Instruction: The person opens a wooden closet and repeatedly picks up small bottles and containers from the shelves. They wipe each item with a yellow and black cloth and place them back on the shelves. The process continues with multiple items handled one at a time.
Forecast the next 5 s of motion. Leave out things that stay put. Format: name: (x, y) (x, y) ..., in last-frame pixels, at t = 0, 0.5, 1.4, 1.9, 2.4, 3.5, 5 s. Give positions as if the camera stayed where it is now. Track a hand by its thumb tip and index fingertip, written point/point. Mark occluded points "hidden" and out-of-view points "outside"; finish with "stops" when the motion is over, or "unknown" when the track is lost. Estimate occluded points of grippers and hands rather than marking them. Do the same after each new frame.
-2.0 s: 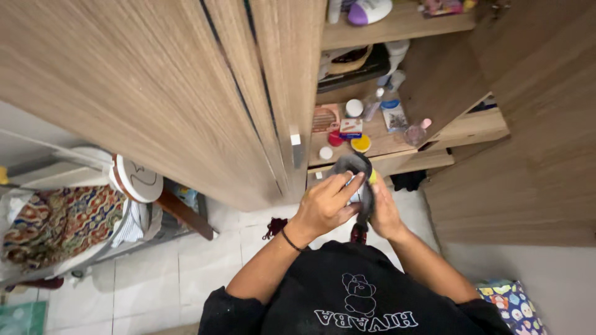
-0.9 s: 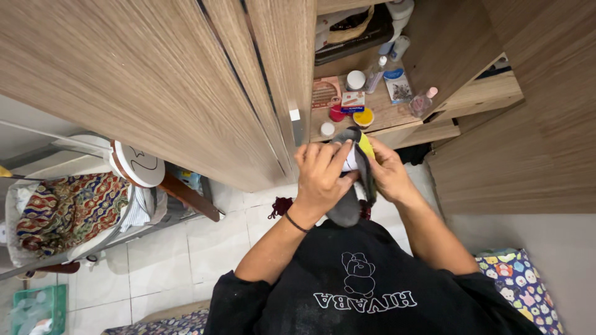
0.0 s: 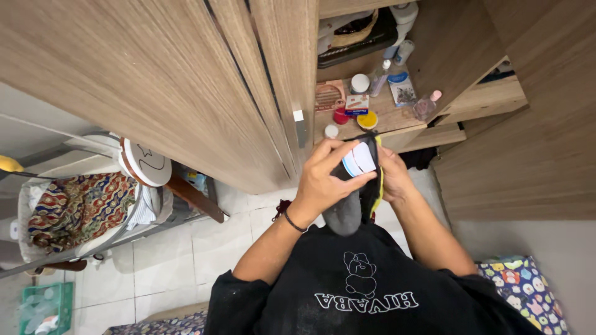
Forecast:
yellow and dark gray cloth: (358, 190) (365, 158) (366, 167) (372, 160) (376, 166) (350, 176) (370, 146)
small white jar with blue stripe: (359, 161) (352, 159) (355, 164) (366, 163) (364, 166) (343, 165) (366, 134)
left hand: (369, 177)/(356, 145) (362, 182)/(352, 138) (350, 180)/(348, 147) (358, 183)/(352, 160) (360, 192)/(348, 156) (346, 180)/(344, 156) (361, 142)/(359, 121)
right hand: (375, 147)/(361, 149) (374, 156)/(364, 149) (374, 161)/(363, 150) (380, 171)/(379, 150) (381, 177)/(380, 158) (355, 178)/(358, 148) (367, 124)/(353, 109)

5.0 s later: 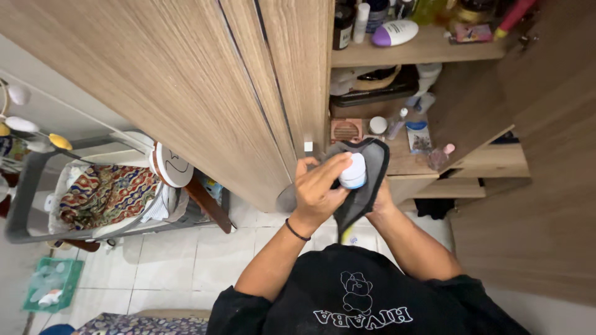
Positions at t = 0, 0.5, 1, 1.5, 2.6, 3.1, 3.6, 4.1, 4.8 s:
yellow and dark gray cloth: (363, 182) (398, 178) (420, 183) (396, 175) (381, 182) (402, 187) (398, 174) (388, 187) (382, 176)
small white jar with blue stripe: (352, 171) (399, 160) (426, 168) (393, 153) (379, 156) (414, 166) (402, 154) (396, 160) (384, 149)
left hand: (348, 178)/(346, 159) (400, 166)/(396, 147) (425, 176)/(422, 157) (386, 178)/(393, 152) (377, 175)/(377, 147) (415, 180)/(411, 154) (392, 165)/(399, 151) (397, 170)/(390, 147) (381, 168)/(380, 149)
right hand: (363, 162)/(353, 146) (411, 145)/(388, 136) (432, 154)/(411, 147) (390, 167)/(400, 137) (388, 160)/(382, 139) (419, 146)/(404, 145) (402, 160)/(401, 137) (396, 151)/(381, 149) (388, 158)/(383, 136)

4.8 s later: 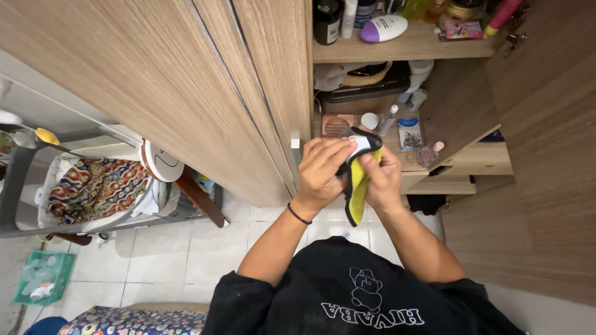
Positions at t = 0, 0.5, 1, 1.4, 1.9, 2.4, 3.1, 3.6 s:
yellow and dark gray cloth: (359, 172) (363, 178) (370, 168) (363, 178) (370, 169) (369, 170) (374, 159) (351, 169)
small white jar with blue stripe: (359, 146) (366, 154) (364, 152) (363, 153) (355, 156) (370, 154) (337, 146) (344, 149)
left hand: (356, 165)/(354, 146) (365, 167)/(357, 143) (361, 168)/(359, 151) (354, 168)/(350, 141) (360, 174)/(354, 136) (351, 173)/(365, 148) (336, 155)/(336, 130) (348, 169)/(337, 136)
right hand: (365, 154)/(362, 131) (378, 147)/(364, 139) (383, 147)/(371, 134) (383, 147)/(360, 143) (376, 156)/(372, 145) (370, 160)/(368, 150) (406, 140)/(389, 132) (363, 176)/(367, 143)

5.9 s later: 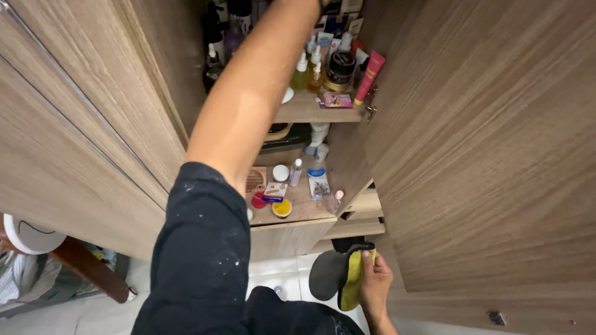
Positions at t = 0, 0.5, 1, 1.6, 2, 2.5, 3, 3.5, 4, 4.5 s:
yellow and dark gray cloth: (343, 274) (342, 273) (334, 284) (334, 260) (340, 273) (355, 275) (312, 242) (263, 249) (264, 273) (247, 230)
teal jar with white lid: (280, 173) (280, 173) (280, 173) (280, 173) (280, 173) (268, 167) (262, 211) (229, 242) (243, 257) (257, 238)
right hand: (367, 253)/(360, 250) (368, 255)/(362, 250) (361, 267)/(355, 263) (361, 275)/(358, 260) (370, 280)/(370, 271) (384, 281)/(382, 275) (338, 263)/(336, 246) (266, 251)/(269, 234) (287, 219)/(276, 212) (258, 252)/(262, 221)

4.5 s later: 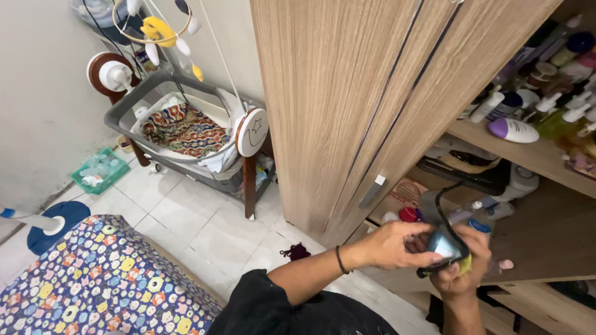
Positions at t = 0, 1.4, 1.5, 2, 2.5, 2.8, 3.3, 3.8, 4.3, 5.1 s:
yellow and dark gray cloth: (445, 234) (417, 214) (420, 215) (417, 206) (410, 234) (406, 210) (401, 237) (397, 216) (388, 227) (377, 198)
teal jar with white lid: (443, 247) (401, 200) (401, 208) (400, 197) (413, 212) (397, 203) (393, 210) (396, 206) (392, 205) (374, 177)
left hand: (435, 262)/(438, 239) (387, 208)/(403, 187) (396, 220)/(409, 197) (397, 212)/(402, 186) (400, 227)/(412, 198) (395, 215)/(404, 193) (402, 223)/(403, 194) (392, 218)/(396, 199) (392, 219)/(389, 190) (364, 192)/(369, 175)
right hand: (451, 261)/(462, 236) (393, 233)/(408, 215) (399, 239)/(427, 209) (405, 230)/(409, 212) (441, 211)/(426, 196) (399, 222)/(413, 211) (399, 201)/(392, 193) (409, 205)/(407, 188) (414, 198)/(394, 182) (369, 192)/(388, 173)

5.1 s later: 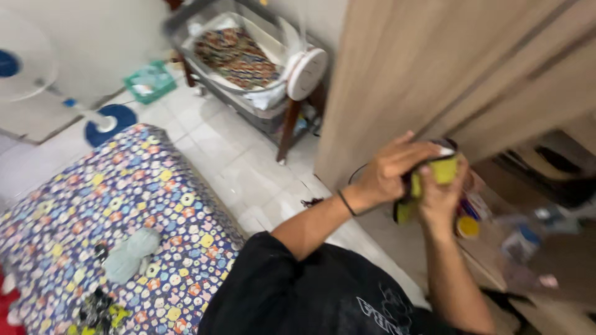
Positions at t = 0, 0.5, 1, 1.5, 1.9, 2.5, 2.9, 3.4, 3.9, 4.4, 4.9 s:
yellow and dark gray cloth: (431, 177) (410, 209) (436, 177) (437, 182) (425, 202) (424, 223) (465, 201) (427, 216) (459, 232) (533, 260) (511, 237)
teal jar with white lid: (441, 153) (440, 165) (426, 149) (429, 158) (430, 168) (430, 187) (435, 179) (455, 204) (488, 212) (482, 169) (464, 191)
left hand: (422, 167)/(436, 149) (436, 185)/(435, 147) (408, 140)/(424, 129) (422, 157)/(434, 142) (427, 191)/(444, 152) (426, 208)/(452, 171) (426, 198)/(437, 160) (438, 222)/(467, 196) (473, 236)/(495, 195) (486, 194)/(485, 146) (458, 211)/(464, 172)
right hand: (425, 168)/(455, 152) (467, 176)/(449, 159) (419, 206)/(429, 171) (407, 201)/(423, 177) (441, 190)/(457, 162) (455, 193)/(446, 171) (469, 216)/(483, 211) (466, 214)/(467, 195) (497, 227)/(491, 210) (590, 270)/(591, 268) (534, 230)/(560, 237)

